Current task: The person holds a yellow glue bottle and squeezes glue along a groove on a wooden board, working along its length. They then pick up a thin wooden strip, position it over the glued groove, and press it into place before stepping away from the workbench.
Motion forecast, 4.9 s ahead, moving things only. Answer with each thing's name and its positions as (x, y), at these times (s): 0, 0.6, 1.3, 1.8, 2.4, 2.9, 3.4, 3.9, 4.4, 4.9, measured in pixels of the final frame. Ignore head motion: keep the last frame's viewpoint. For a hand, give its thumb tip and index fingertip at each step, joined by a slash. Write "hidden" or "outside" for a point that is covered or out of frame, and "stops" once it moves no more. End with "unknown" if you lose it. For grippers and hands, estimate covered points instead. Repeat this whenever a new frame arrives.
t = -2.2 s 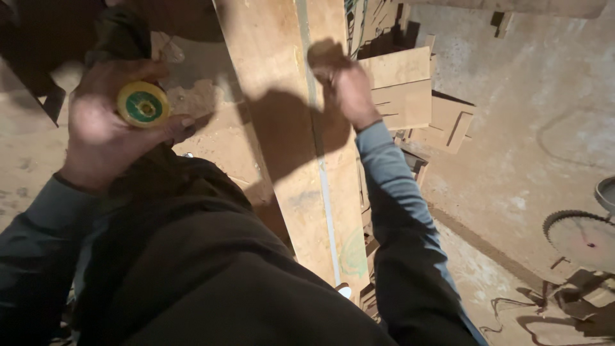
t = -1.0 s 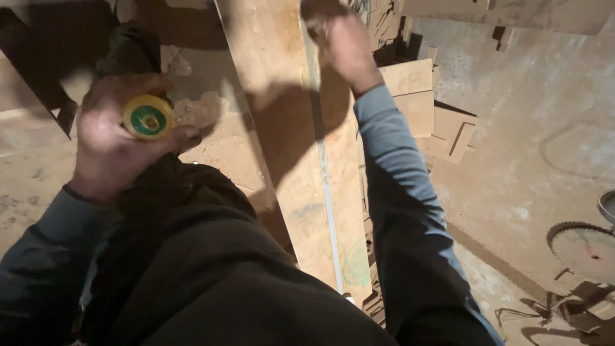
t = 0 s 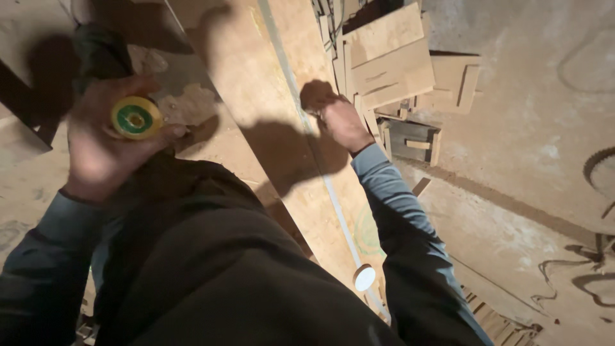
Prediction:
yellow glue bottle with green cap: (136, 118) (156, 130) (131, 117) (134, 106) (154, 122) (160, 156) (155, 150) (164, 151) (160, 155) (175, 151)
small flat glue spreader: (313, 112) (323, 138) (312, 91) (306, 79) (309, 116) (302, 87) (302, 89) (319, 130) (323, 141) (324, 156)
left hand: (177, 135)/(146, 89) (196, 147)/(170, 100) (173, 132)/(144, 87) (179, 122)/(148, 75) (191, 137)/(170, 90) (191, 168)/(176, 128) (194, 160)/(170, 124) (201, 162)/(177, 127) (196, 162)/(176, 127) (209, 159)/(193, 126)
right hand: (322, 119)/(312, 110) (328, 139)/(318, 134) (321, 100)/(308, 91) (317, 84)/(303, 78) (321, 121)/(305, 114) (302, 96)/(302, 88) (301, 98)/(300, 90) (328, 140)/(320, 131) (323, 146)/(323, 143) (330, 159)/(320, 152)

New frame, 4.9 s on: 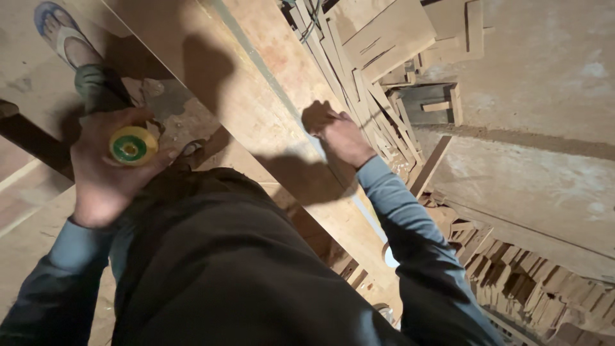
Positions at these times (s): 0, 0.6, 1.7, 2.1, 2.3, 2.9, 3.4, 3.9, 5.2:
yellow glue bottle with green cap: (133, 147) (261, 176) (317, 112) (323, 120) (326, 126) (340, 148) (354, 171) (368, 195) (402, 248)
small flat glue spreader: (316, 134) hidden (134, 118) (137, 115) (146, 119) (181, 124) (219, 136) (252, 148) (305, 178)
left hand: (171, 150)/(144, 119) (282, 199)/(285, 140) (162, 156)/(171, 152) (160, 154)/(172, 154) (172, 156)/(179, 155) (186, 155)/(206, 151) (219, 162)/(233, 162) (247, 173)/(258, 170) (295, 196)/(303, 195)
right hand: (324, 135)/(312, 131) (258, 140)/(252, 123) (309, 115)/(328, 92) (314, 125)/(332, 102) (319, 130)/(336, 108) (333, 153)/(352, 134) (346, 174)/(367, 159) (360, 196)/(382, 184) (393, 248)/(418, 244)

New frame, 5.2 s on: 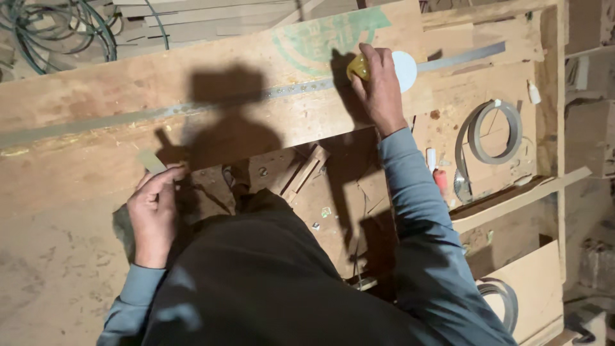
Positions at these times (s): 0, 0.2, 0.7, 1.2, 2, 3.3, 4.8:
yellow glue bottle with green cap: (359, 68) (384, 71) (128, 180) (107, 200) (163, 229) (154, 240) (155, 236)
small flat glue spreader: (152, 163) (132, 161) (123, 147) (113, 133) (185, 104) (132, 114) (130, 110)
left hand: (167, 181)/(178, 171) (156, 180)/(163, 167) (165, 205)/(129, 158) (143, 206)/(107, 177) (180, 214)/(146, 218) (164, 222)/(136, 231) (170, 218)/(137, 229)
right hand: (356, 77)/(365, 44) (384, 69)/(411, 50) (162, 164)/(117, 184) (140, 142)/(123, 137) (195, 101)/(179, 104) (143, 110)/(132, 116) (140, 107)/(131, 111)

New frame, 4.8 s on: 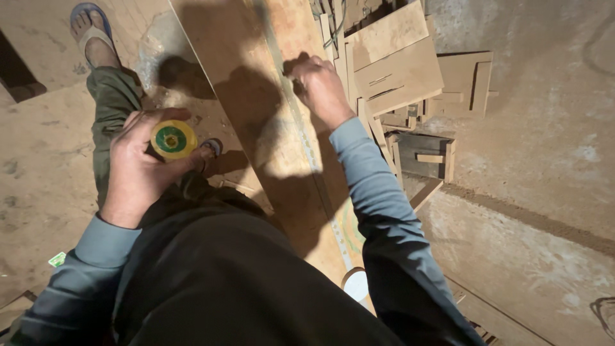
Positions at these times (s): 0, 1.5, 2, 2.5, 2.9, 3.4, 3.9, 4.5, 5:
yellow glue bottle with green cap: (173, 139) (194, 160) (196, 160) (204, 164) (221, 167) (222, 166) (238, 174) (248, 177) (251, 181)
small flat glue spreader: (291, 77) (314, 153) (305, 139) (316, 152) (329, 171) (333, 203) (334, 205) (342, 228) (350, 239)
left hand: (203, 154)/(182, 116) (221, 174)/(207, 141) (223, 172)/(209, 140) (226, 174)/(217, 145) (240, 181)/(235, 150) (244, 181)/(237, 150) (257, 188)/(252, 157) (266, 192)/(263, 161) (266, 195)/(267, 165)
right hand: (296, 87)/(291, 79) (316, 163)/(310, 152) (313, 148)/(302, 139) (319, 163)/(315, 153) (331, 182)/(328, 174) (338, 210)/(333, 203) (339, 210)/(331, 202) (349, 232)/(339, 223) (355, 246)/(348, 234)

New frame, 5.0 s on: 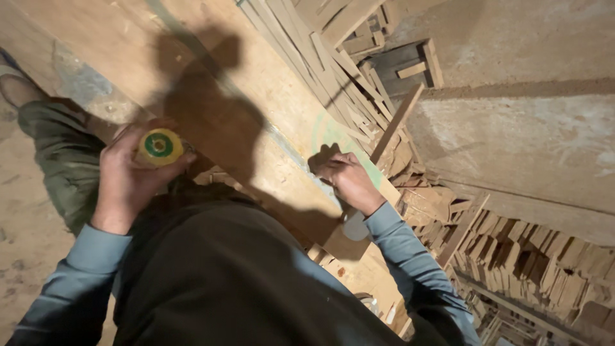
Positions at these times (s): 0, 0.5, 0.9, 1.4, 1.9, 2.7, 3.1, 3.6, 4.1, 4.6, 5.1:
yellow glue bottle with green cap: (160, 148) (196, 145) (181, 146) (266, 187) (318, 206) (309, 184) (292, 199) (330, 171) (334, 175) (351, 196) (370, 218)
small flat glue spreader: (317, 174) (325, 181) (307, 166) (281, 128) (331, 167) (325, 146) (275, 95) (186, 6) (185, 43) (229, 64) (255, 84)
round white disc: (356, 227) (356, 227) (356, 227) (356, 227) (350, 219) (368, 238) stops
left hand: (188, 157)/(169, 124) (221, 158)/(207, 124) (204, 159)/(191, 128) (273, 204)/(293, 161) (317, 223)/(345, 183) (309, 206)/(337, 166) (308, 203)/(339, 179) (202, 59)/(203, 11) (202, 90)/(204, 51) (236, 104)/(247, 74) (257, 118)/(270, 95)
right hand: (326, 179)/(314, 170) (333, 188)/(324, 182) (315, 174)/(305, 167) (289, 157)/(292, 144) (346, 222)/(366, 209) (351, 228)/(360, 227) (312, 202)/(297, 185) (317, 173)/(351, 159) (323, 179)/(352, 159) (340, 198)/(369, 183) (359, 218)/(390, 208)

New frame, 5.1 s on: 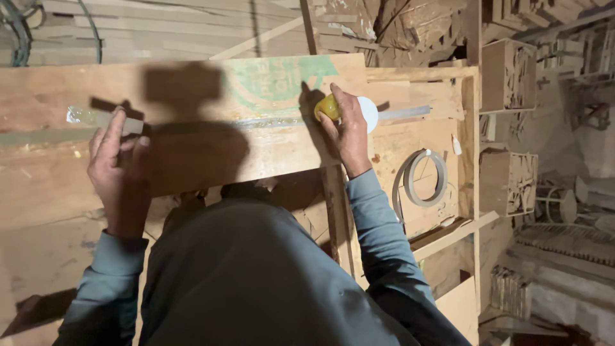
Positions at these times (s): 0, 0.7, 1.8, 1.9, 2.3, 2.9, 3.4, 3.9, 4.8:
yellow glue bottle with green cap: (328, 109) (348, 129) (175, 157) (131, 151) (82, 163) (94, 165) (78, 175) (51, 182) (80, 188)
small flat glue spreader: (104, 120) (177, 108) (352, 136) (351, 128) (292, 132) (245, 118) (205, 124) (180, 130) (236, 118)
left hand: (143, 139)/(125, 113) (224, 144)/(205, 112) (199, 165)/(182, 128) (163, 153)/(147, 133) (123, 162)/(97, 139) (132, 167)/(103, 145) (114, 174)/(86, 154) (89, 177)/(58, 163) (118, 180)/(83, 166)
right hand: (321, 116)/(334, 84) (367, 132)/(355, 121) (342, 134)/(345, 134) (342, 129)/(346, 128) (294, 139)/(294, 128) (252, 128)/(250, 119) (214, 128)/(214, 122) (199, 155)/(193, 148) (252, 121)/(250, 124)

